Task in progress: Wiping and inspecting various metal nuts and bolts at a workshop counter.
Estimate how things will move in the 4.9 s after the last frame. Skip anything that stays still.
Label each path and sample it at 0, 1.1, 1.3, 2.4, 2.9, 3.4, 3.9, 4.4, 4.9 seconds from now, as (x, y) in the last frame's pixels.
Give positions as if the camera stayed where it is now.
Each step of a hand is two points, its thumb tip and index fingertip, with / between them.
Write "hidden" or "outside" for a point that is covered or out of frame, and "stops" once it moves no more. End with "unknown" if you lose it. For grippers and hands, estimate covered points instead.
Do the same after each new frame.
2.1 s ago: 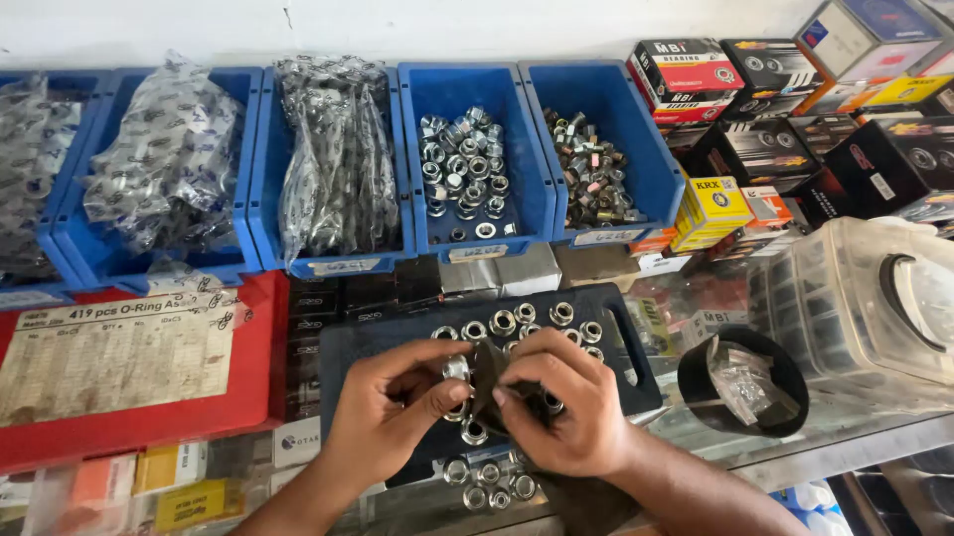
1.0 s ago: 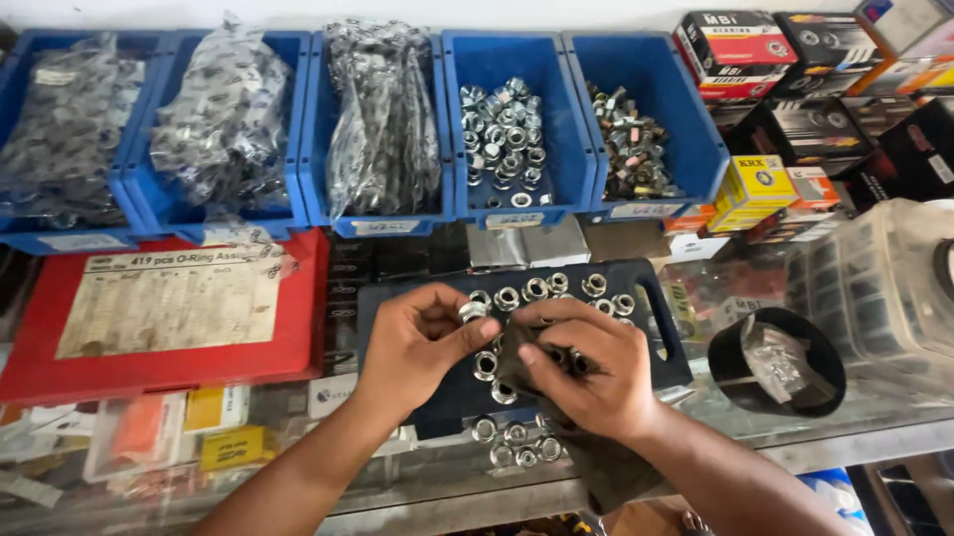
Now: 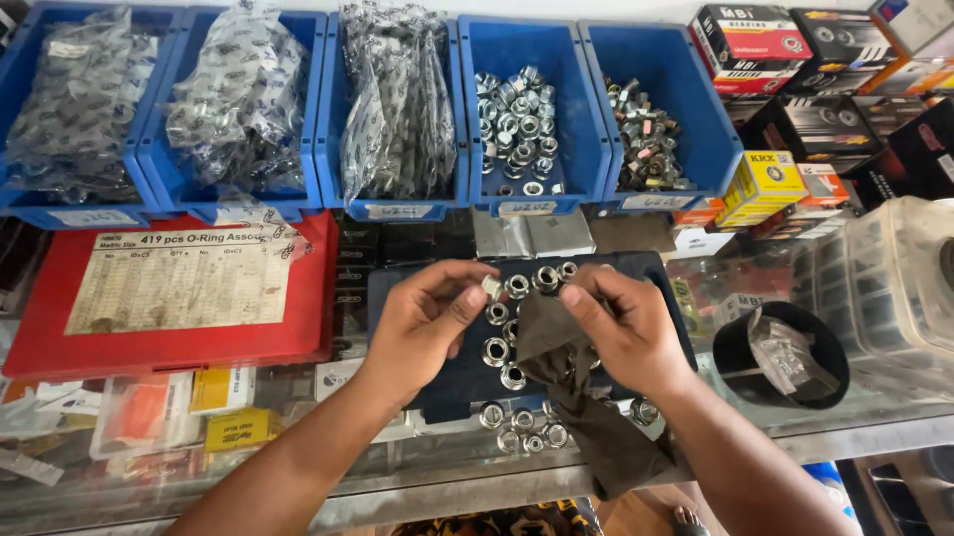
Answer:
dark olive wiping cloth: (574, 390) (584, 415) (586, 416) (576, 422) (567, 408) (563, 412) (627, 353) (609, 396) (570, 391)
silver flange nut: (490, 286) (516, 337) (513, 329) (505, 326) (518, 329) (508, 317) hidden hidden hidden
silver flange nut: (490, 287) (490, 287) (490, 287) (490, 287) (490, 287) (490, 287) (490, 287) (490, 287) (472, 280)
left hand: (481, 291)/(489, 273) (529, 356)/(527, 320) (524, 346)/(522, 309) (516, 343)/(499, 321) (511, 337)/(514, 307) (513, 325)/(521, 286) (509, 140)/(514, 172) (559, 122)/(561, 123) (474, 306)/(510, 274)
right hand: (569, 291)/(578, 323) (540, 345)/(538, 345) (529, 351)/(541, 328) (518, 346)/(519, 321) (530, 339)/(549, 317) (547, 344)/(563, 323) (661, 294)/(667, 298) (593, 324)/(589, 299) (563, 330)/(563, 309)

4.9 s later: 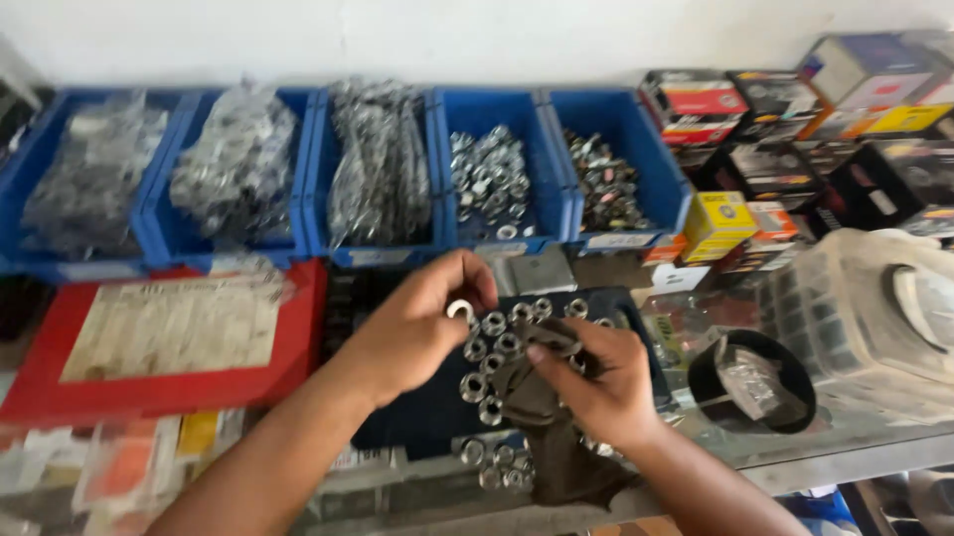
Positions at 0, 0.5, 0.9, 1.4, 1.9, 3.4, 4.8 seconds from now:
dark olive wiping cloth: (547, 417) (512, 428) (523, 420) (531, 407) (539, 421) (609, 368) (750, 458)
silver flange nut: (461, 313) (439, 364) (488, 379) (494, 375) (501, 373) hidden hidden
left hand: (456, 334)/(489, 304) (449, 395)/(437, 349) (494, 420)/(483, 318) (495, 395)/(498, 351) (499, 390)/(510, 362) (484, 375)/(485, 357) (633, 464)/(630, 419)
right hand: (540, 358)/(540, 338) (492, 391)/(487, 365) (509, 412)/(497, 393) (508, 409)/(511, 396) (561, 409)/(544, 397) (638, 298)/(663, 300) (833, 491)/(798, 466)

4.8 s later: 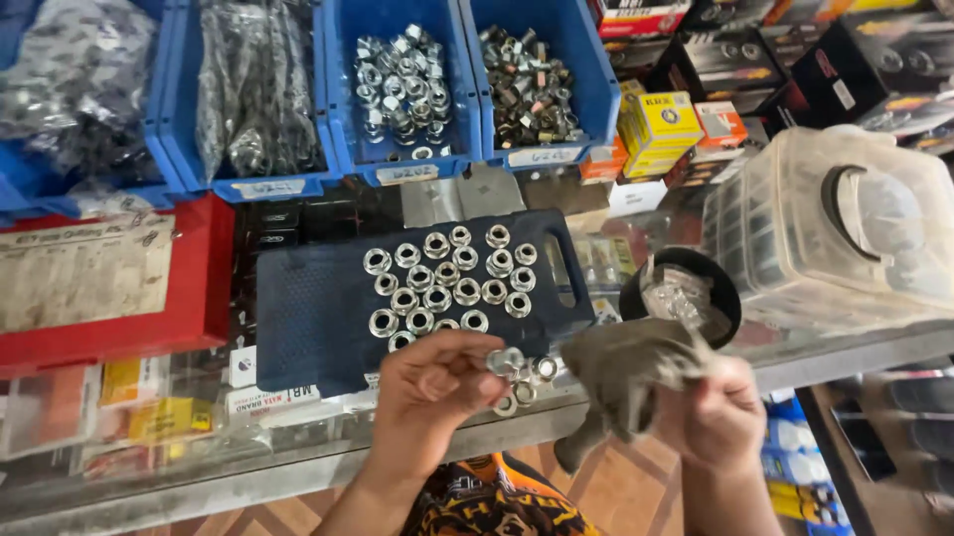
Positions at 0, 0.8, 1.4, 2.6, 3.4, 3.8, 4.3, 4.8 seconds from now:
dark olive wiping cloth: (626, 372) (588, 397) (591, 397) (591, 382) (578, 379) (586, 384) (590, 388) (591, 391)
silver flange nut: (505, 362) (553, 380) (573, 366) (570, 368) (563, 364) (566, 361) stops
left hand: (497, 388)/(498, 344) (562, 382)/(562, 378) (582, 377)/(579, 359) (583, 374)/(574, 358) (571, 364)/(575, 350) (567, 356)/(563, 362) (575, 370)/(570, 353) (564, 359)/(552, 365)
right hand: (701, 397)/(669, 376) (573, 394)/(580, 379) (566, 364)/(577, 352) (571, 369)/(572, 346) (566, 361)/(565, 353) (566, 370)/(576, 362) (567, 367)/(583, 357) (563, 374)/(590, 371)

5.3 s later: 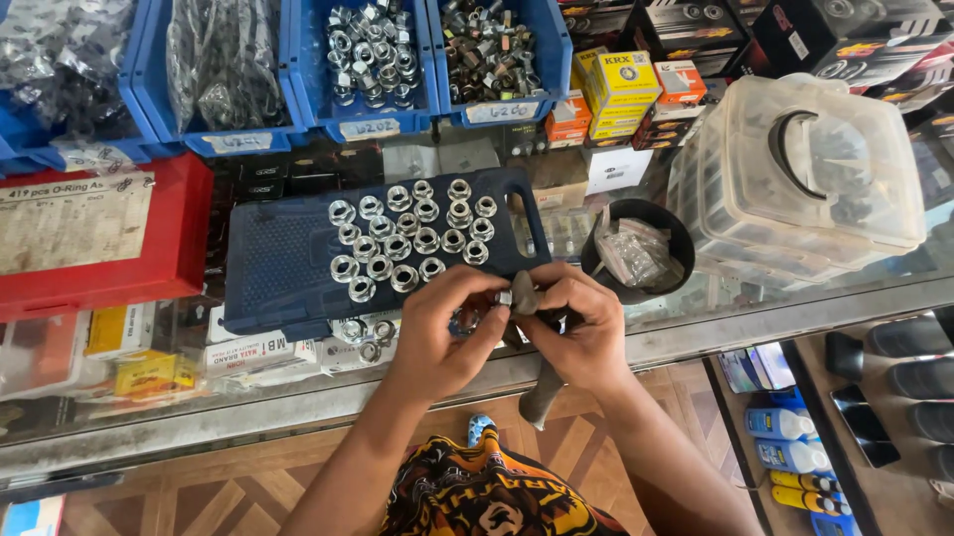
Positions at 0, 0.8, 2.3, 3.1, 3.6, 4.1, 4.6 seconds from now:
dark olive wiping cloth: (537, 331) (532, 327) (542, 322) (544, 310) (542, 347) (528, 316) (524, 316)
silver flange nut: (504, 298) (436, 300) (490, 277) (457, 257) (511, 313) (354, 46) hidden
left hand: (508, 309)/(509, 292) (459, 291)/(475, 304) (496, 283)/(475, 279) (490, 267)/(469, 250) (547, 331)/(523, 310) (368, 66)/(371, 47) (356, 41)/(350, 16)
right hand: (512, 312)/(535, 317) (518, 306)/(537, 315) (555, 287)/(548, 277) (571, 275)/(564, 255) (524, 305)/(525, 287) (529, 298)/(522, 277) (522, 298)/(514, 280)

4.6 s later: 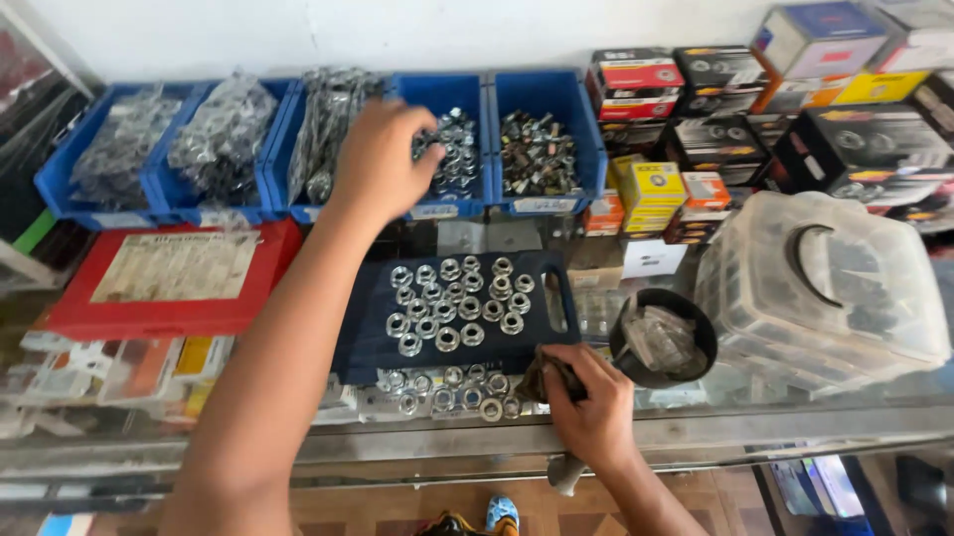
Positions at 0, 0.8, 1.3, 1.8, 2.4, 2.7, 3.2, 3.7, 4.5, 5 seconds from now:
dark olive wiping cloth: (552, 387) (553, 402) (548, 407) (548, 408) (548, 406) (514, 442) (472, 451) (473, 422) (482, 458) (520, 466)
silver flange nut: (394, 381) (394, 381) (395, 388) (397, 395) (473, 401) hidden hidden hidden hidden hidden
left hand: (435, 149)/(434, 132) (403, 410)/(396, 393) (409, 408)/(383, 391) (403, 414)/(398, 400) (428, 409)/(448, 394) (501, 469)/(505, 462) (513, 459)/(516, 436) (509, 440)/(517, 424) (505, 425)/(526, 405) (489, 412)/(521, 430)
right hand: (550, 370)/(545, 353) (576, 368)/(566, 365) (567, 370)/(558, 367) (562, 374)/(549, 368) (565, 443)/(575, 368) (518, 447)/(525, 443) (492, 452)/(491, 433) (512, 419)/(513, 408) (461, 482)/(485, 443) (508, 490)/(512, 446)

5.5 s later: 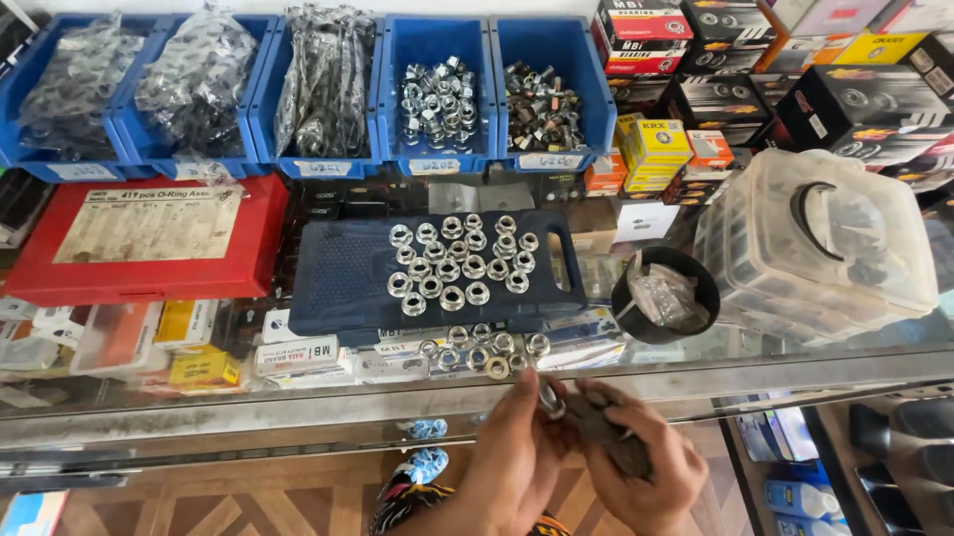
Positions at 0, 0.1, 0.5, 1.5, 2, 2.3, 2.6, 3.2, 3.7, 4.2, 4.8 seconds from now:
dark olive wiping cloth: (604, 427) (643, 399) (632, 367) (618, 368) (617, 368) (616, 371) (612, 376) (605, 382) (602, 379) (526, 384) (567, 354)
silver flange nut: (549, 396) (497, 318) (448, 108) hidden hidden hidden hidden hidden hidden hidden hidden
silver flange nut: (398, 284) (398, 284) (398, 284) (398, 284) (398, 284) (398, 284) (398, 284) (392, 288) (401, 331) (447, 349) (502, 371)
silver flange nut: (413, 304) (413, 304) (413, 304) (413, 304) (413, 304) (413, 304) (413, 304) (413, 304) (425, 360) (438, 375) (455, 393)
left hand: (521, 374)/(560, 394) (484, 297)/(514, 312) (473, 118)/(445, 102) (436, 106)/(458, 85) (434, 99)/(434, 67) (431, 97)/(428, 94) (420, 140)/(420, 128) (415, 328)/(408, 295) (377, 326)/(405, 325) (502, 386)/(504, 387) (519, 392)/(504, 354)
right hand: (590, 433)/(610, 412) (628, 408)/(657, 395) (627, 374)/(639, 350) (616, 373)/(628, 366) (613, 373)/(629, 367) (614, 372)/(628, 365) (611, 380)/(622, 369) (603, 378)/(612, 369) (590, 380)/(609, 358) (515, 393)/(511, 352) (587, 351)/(565, 327)

